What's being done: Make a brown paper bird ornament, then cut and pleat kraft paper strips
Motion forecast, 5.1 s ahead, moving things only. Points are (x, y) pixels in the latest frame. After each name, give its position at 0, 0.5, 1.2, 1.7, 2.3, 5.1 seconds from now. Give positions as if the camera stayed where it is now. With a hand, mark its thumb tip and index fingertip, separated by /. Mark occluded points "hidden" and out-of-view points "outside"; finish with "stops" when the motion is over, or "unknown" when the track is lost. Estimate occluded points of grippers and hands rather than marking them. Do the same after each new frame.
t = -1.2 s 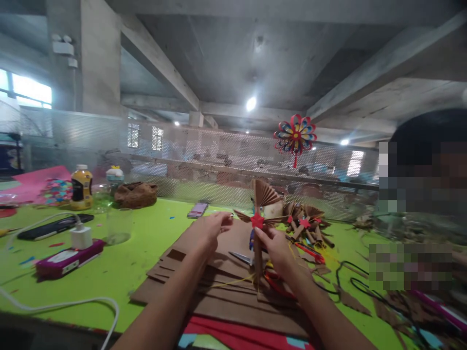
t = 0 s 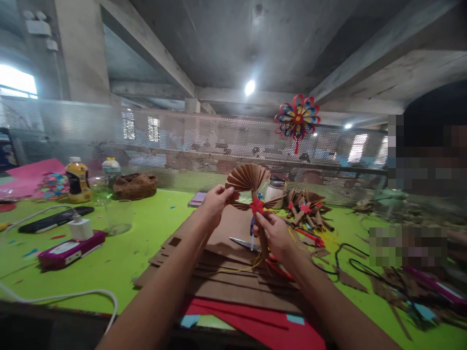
brown paper bird ornament: (256, 204) (257, 203) (258, 203) (261, 204) (250, 207) (261, 188)
left hand: (235, 188)/(232, 191) (242, 199)/(243, 197) (247, 202)/(248, 199) (253, 214)/(255, 218) (255, 214)/(254, 216) (262, 210)/(262, 213)
right hand: (257, 215)/(257, 217) (257, 211)/(258, 216) (257, 212)/(257, 215) (259, 213)/(259, 214) (247, 225)/(246, 216) (262, 223)/(261, 232)

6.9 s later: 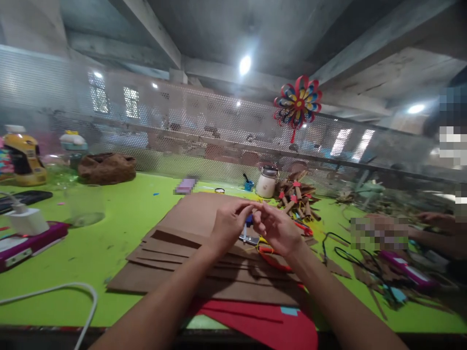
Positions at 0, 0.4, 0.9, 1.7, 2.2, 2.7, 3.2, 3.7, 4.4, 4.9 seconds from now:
left hand: (252, 209)/(257, 206) (251, 213)/(257, 214) (247, 210)/(249, 213) (252, 208)/(252, 214) (258, 218)/(252, 228) (254, 219)/(256, 221) (251, 218)/(259, 216) (255, 220)/(259, 217) (258, 217)/(256, 222) (257, 215)/(254, 220)
right hand: (263, 204)/(252, 205) (267, 203)/(255, 209) (267, 206)/(251, 209) (264, 209)/(249, 211) (267, 204)/(259, 216) (266, 205)/(259, 216) (265, 205)/(256, 214) (264, 208)/(254, 216) stops

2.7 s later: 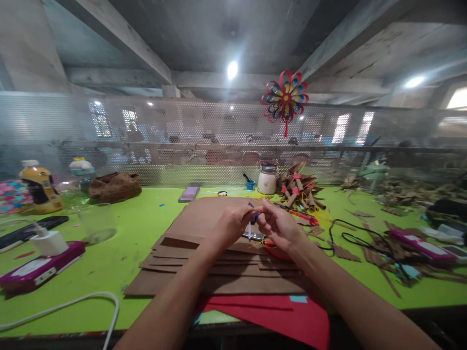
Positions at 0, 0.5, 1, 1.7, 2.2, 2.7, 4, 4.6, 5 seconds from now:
left hand: (254, 215)/(257, 217) (252, 215)/(260, 212) (256, 215)/(260, 213) (256, 212)/(256, 217) (255, 211)/(254, 216) (251, 212)/(255, 214) (247, 212)/(249, 217) (251, 207)/(248, 219) (256, 208)/(256, 219)
right hand: (263, 200)/(258, 212) (263, 200)/(256, 210) (261, 202)/(253, 212) (261, 202)/(253, 211) (261, 203)/(251, 209) (257, 207)/(250, 210) (256, 207)/(246, 210) (259, 208)/(261, 211) (261, 206)/(262, 213)

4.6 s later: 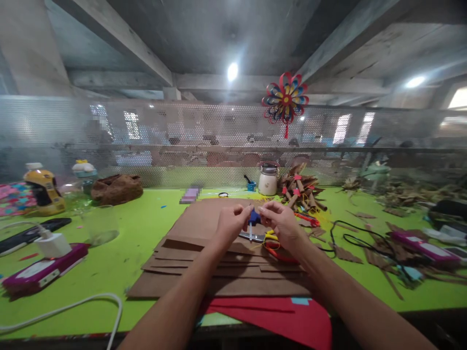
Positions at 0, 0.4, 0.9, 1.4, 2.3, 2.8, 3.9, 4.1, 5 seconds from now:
stack of kraft paper sheets: (213, 244) (213, 244) (213, 244) (213, 244) (213, 244) (213, 244) (204, 265) (197, 260) (220, 242)
left hand: (252, 208)/(249, 221) (257, 209)/(257, 220) (232, 197)/(235, 194) (232, 226)/(228, 233) (205, 202)/(207, 204) (118, 254)/(117, 250) (162, 247)/(158, 237) (158, 225)/(162, 218) (143, 237)/(147, 232)
right hand: (260, 209)/(262, 212) (262, 207)/(263, 214) (264, 209)/(263, 209) (265, 208)/(262, 207) (261, 259)/(258, 258) (254, 269)/(254, 269) (260, 281)/(251, 274) (260, 276)/(250, 270) (270, 246)/(268, 249)

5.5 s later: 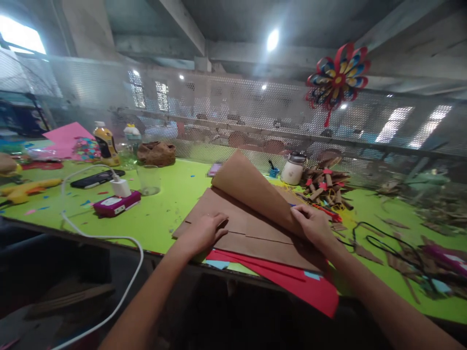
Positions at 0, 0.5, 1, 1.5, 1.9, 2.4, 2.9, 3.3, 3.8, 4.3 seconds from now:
stack of kraft paper sheets: (255, 202) (255, 204) (255, 200) (252, 203) (254, 212) (254, 212) (256, 201) (257, 207) (255, 211) (255, 211)
kraft paper strip: (266, 250) (266, 250) (266, 250) (275, 253) (281, 253) (371, 258) (306, 297) (318, 288) (337, 314) (306, 297)
left hand: (229, 229)/(231, 220) (244, 237)/(242, 225) (256, 232)/(256, 234) (255, 246)/(256, 250) (267, 262)/(276, 250) (264, 249)/(282, 237) (258, 222)/(263, 227) (266, 241)/(269, 238) (276, 280)/(282, 244) (264, 263)/(284, 248)
right hand: (294, 210)/(291, 214) (295, 212)/(291, 215) (295, 211)/(291, 216) (293, 213)/(288, 214) (316, 271)/(299, 262) (401, 299)/(396, 287) (350, 298)/(330, 286) (365, 308)/(343, 294) outside/(382, 344) (346, 326)/(334, 324)

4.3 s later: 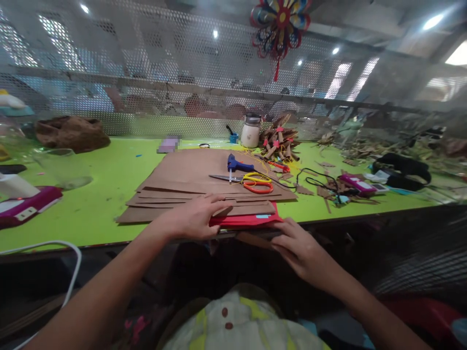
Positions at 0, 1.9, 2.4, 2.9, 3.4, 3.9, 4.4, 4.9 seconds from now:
blue hot glue gun: (238, 165) (238, 165) (238, 165) (238, 165) (231, 162) (252, 141) (295, 153) (288, 163)
kraft paper strip: (257, 239) hidden (240, 210) stops
left hand: (217, 226)/(235, 208) (211, 211)/(219, 208) (218, 181)/(218, 177) (213, 187)/(209, 188) stops
right hand: (279, 248)/(271, 250) (289, 209)/(285, 209) (267, 200)/(264, 202) (259, 175)/(258, 179) (237, 170)/(237, 167) (258, 153)/(256, 143) (300, 160)/(296, 153) (293, 169)/(291, 164)

